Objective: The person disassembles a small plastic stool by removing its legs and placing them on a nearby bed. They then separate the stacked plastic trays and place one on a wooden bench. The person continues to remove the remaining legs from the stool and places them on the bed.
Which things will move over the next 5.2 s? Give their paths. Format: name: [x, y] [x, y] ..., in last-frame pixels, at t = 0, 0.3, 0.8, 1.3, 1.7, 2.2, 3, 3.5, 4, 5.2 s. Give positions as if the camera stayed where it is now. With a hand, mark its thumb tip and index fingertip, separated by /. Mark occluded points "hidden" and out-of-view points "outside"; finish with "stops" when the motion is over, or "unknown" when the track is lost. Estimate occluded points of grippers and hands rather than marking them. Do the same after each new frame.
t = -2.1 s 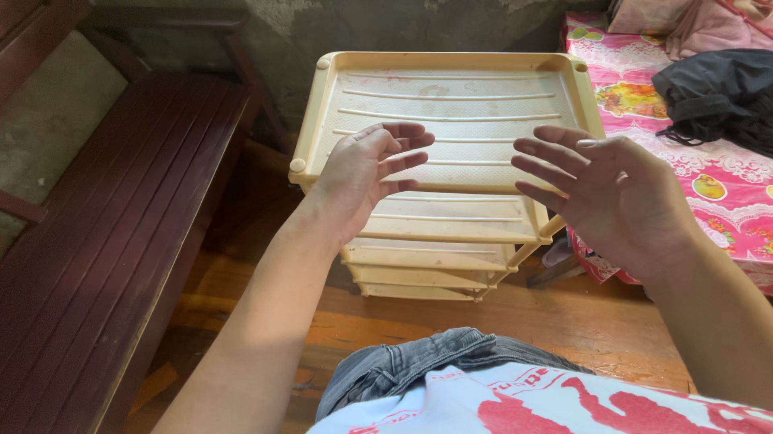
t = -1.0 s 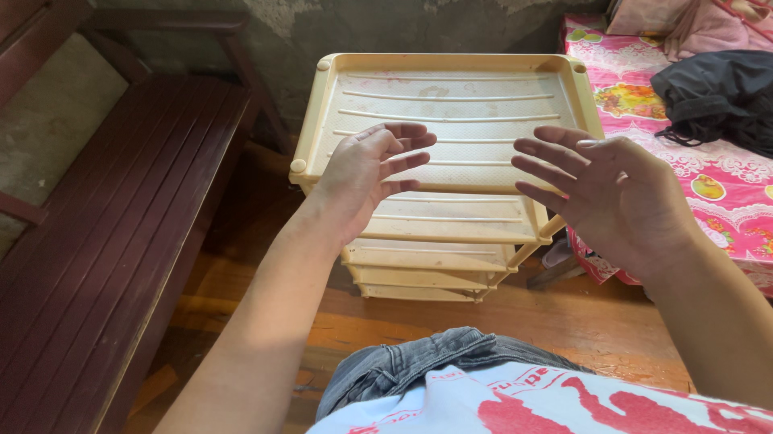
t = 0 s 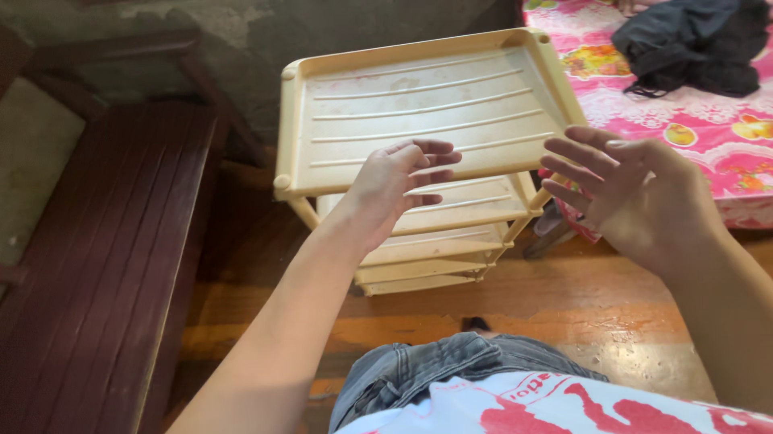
beige plastic tray: [420, 111] [420, 111] [420, 111] [405, 136] [416, 129] [415, 128] [438, 129] [438, 128] [458, 113] [424, 125]
beige tiered plastic rack: [429, 235] [429, 235] [429, 235] [435, 235] [425, 231] [424, 230] [413, 237] [428, 230] [489, 248] [449, 241]
left hand: [421, 156]/[448, 152] [456, 168]/[482, 165] [535, 203]/[549, 207] [521, 193]/[528, 197] [534, 193]/[532, 198] [537, 187]/[537, 194] [581, 232]/[587, 196] [579, 215]/[585, 202] [627, 175]/[622, 165] [488, 194]/[501, 163]
right hand: [609, 146]/[570, 134] [636, 178]/[604, 163] [568, 210]/[544, 193] [552, 208]/[536, 198] [533, 226]/[521, 216] [537, 223]/[525, 220] [539, 217]/[530, 203] [546, 236]/[532, 225] [553, 222]/[543, 220] [550, 175]/[548, 173]

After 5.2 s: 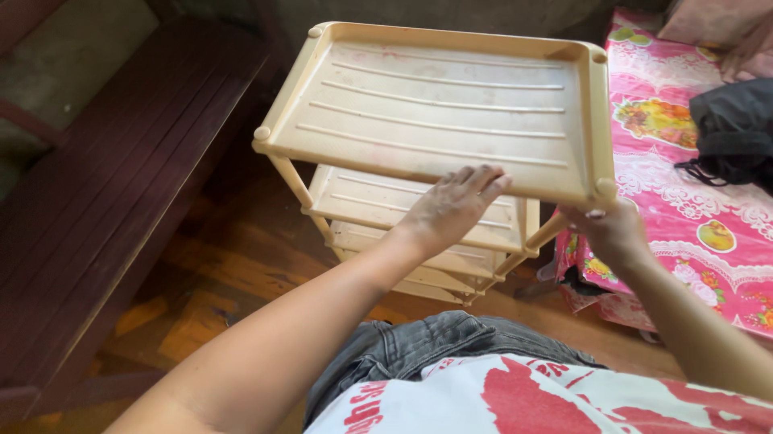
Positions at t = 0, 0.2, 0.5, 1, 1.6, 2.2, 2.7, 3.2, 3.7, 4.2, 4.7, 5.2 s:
beige plastic tray: [440, 108] [430, 124] [420, 120] [475, 95] [501, 103] [491, 96] [496, 101] [507, 104] [489, 98] [465, 84] [456, 87] [471, 90]
beige tiered plastic rack: [417, 235] [402, 245] [361, 232] [310, 172] [346, 191] [362, 185] [363, 186] [381, 193] [345, 182] [332, 180] [304, 164] [340, 167]
beige plastic tube leg: [291, 181] [291, 181] [291, 181] hidden hidden hidden hidden hidden hidden [354, 217] [364, 226] [387, 219]
left hand: [480, 204]/[506, 176] [461, 212]/[486, 198] [462, 216]/[477, 185] [359, 152]/[369, 126] [358, 168]/[365, 156] [366, 170]/[365, 157] [369, 177]/[366, 160] [363, 164]/[370, 166] [356, 120]/[376, 140] [373, 158]/[393, 168] [389, 177]/[399, 187] [411, 180]/[411, 191]
right hand: [565, 209]/[566, 207] [554, 231]/[559, 232] [540, 249]/[544, 245] [451, 216]/[445, 211] [369, 162]/[358, 173] [366, 163]/[332, 135] [378, 160]/[342, 140] [364, 171]/[352, 142] [448, 164]/[426, 172] [479, 154]/[460, 158] [434, 214]/[425, 215] [395, 212]/[401, 211]

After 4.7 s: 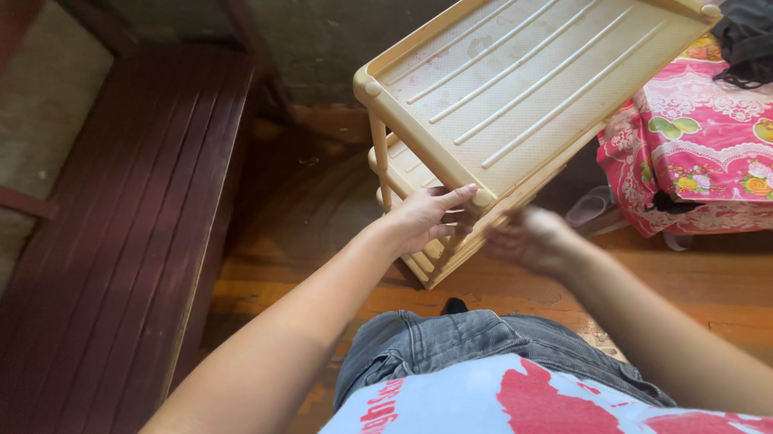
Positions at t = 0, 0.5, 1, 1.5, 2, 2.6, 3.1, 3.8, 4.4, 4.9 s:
beige plastic tray: [525, 72] [544, 72] [571, 65] [596, 18] [571, 56] [552, 58] [491, 60] [357, 111] [280, 126] [245, 144]
beige tiered plastic rack: [453, 217] [480, 206] [507, 201] [558, 169] [503, 220] stops
beige plastic tube leg: [453, 247] [481, 234] [502, 233] [519, 218] [489, 229] [489, 229] [489, 229] [489, 229] [489, 229] hidden
left hand: [470, 189]/[474, 195] [498, 187]/[491, 197] [517, 180]/[507, 191] [554, 74]/[548, 101] [506, 159]/[508, 173] [466, 132]/[462, 134] [352, 154]/[369, 149] [246, 254]/[261, 241] [168, 282]/[201, 272] [135, 273]/[162, 278]
right hand: [510, 211]/[497, 214] [471, 221]/[473, 218] [483, 224]/[475, 214] [494, 209]/[496, 210] [608, 124]/[568, 121] [567, 126]/[555, 117] [589, 87]/[578, 81] [416, 109]/[413, 114] [333, 119]/[335, 127] [287, 134]/[287, 144]

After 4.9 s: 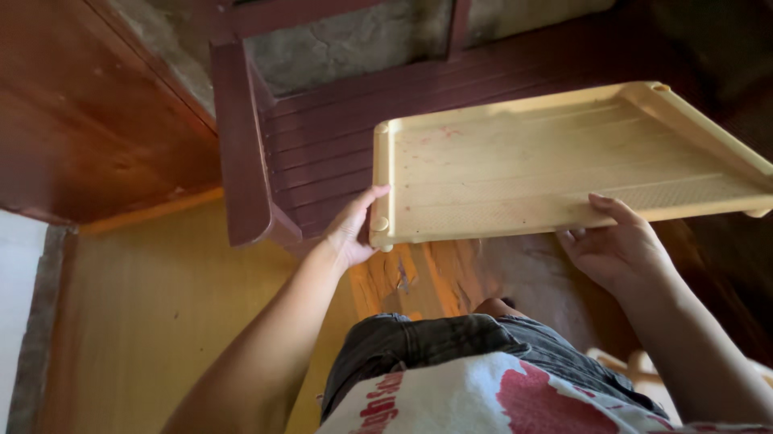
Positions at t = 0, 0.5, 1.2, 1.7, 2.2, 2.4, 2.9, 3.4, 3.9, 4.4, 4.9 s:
beige plastic tray: [550, 166] [594, 91] [566, 52] [534, 70] [511, 78] [508, 81] [505, 105] [514, 83] stops
left hand: [387, 187]/[394, 198] [444, 155]/[445, 163] [463, 121]/[458, 124] [445, 136]/[429, 159] [442, 160]/[440, 165] [444, 163]/[444, 165] [447, 180]/[445, 180] [469, 146]/[470, 149] [548, 1]/[559, 1] outside outside
right hand: [596, 197]/[582, 201] [615, 142]/[606, 148] [600, 98]/[593, 106] [562, 107]/[557, 113] [533, 106]/[528, 114] [531, 113]/[523, 124] [535, 138]/[527, 152] [539, 108]/[529, 114] outside outside outside

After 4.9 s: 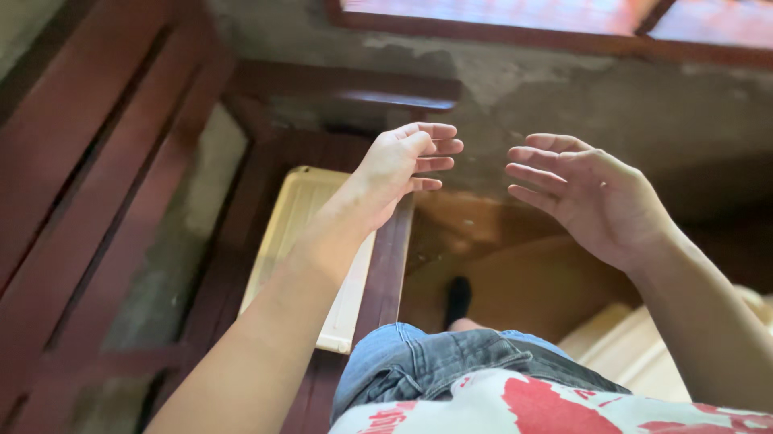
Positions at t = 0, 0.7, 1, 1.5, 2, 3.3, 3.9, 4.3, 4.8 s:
left hand: [430, 146]/[454, 135] [606, 251]/[634, 255] [640, 303]/[673, 314] [647, 339]/[673, 357] [719, 367]/[738, 386] outside outside outside outside
right hand: [570, 156]/[535, 141] outside/[745, 323] outside outside outside outside outside outside outside

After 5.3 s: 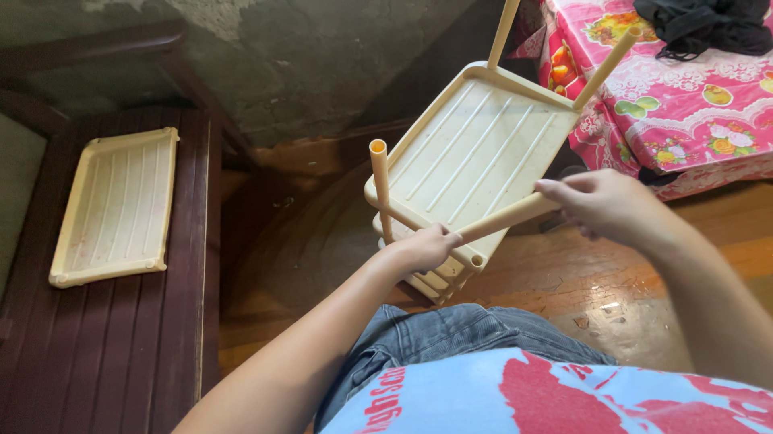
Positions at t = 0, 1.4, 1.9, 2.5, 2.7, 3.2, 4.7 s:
beige plastic tube leg: [507, 217] [527, 206] [690, 222] outside [772, 167] [700, 129] [715, 98]
left hand: [458, 237]/[451, 244] [450, 186]/[449, 194] [608, 200]/[605, 210] [725, 167]/[721, 177] [735, 146]/[719, 151] [665, 118]/[657, 123] [703, 89]/[697, 92]
right hand: [541, 187]/[548, 208] [607, 211]/[596, 211] outside outside outside outside outside/[771, 61]

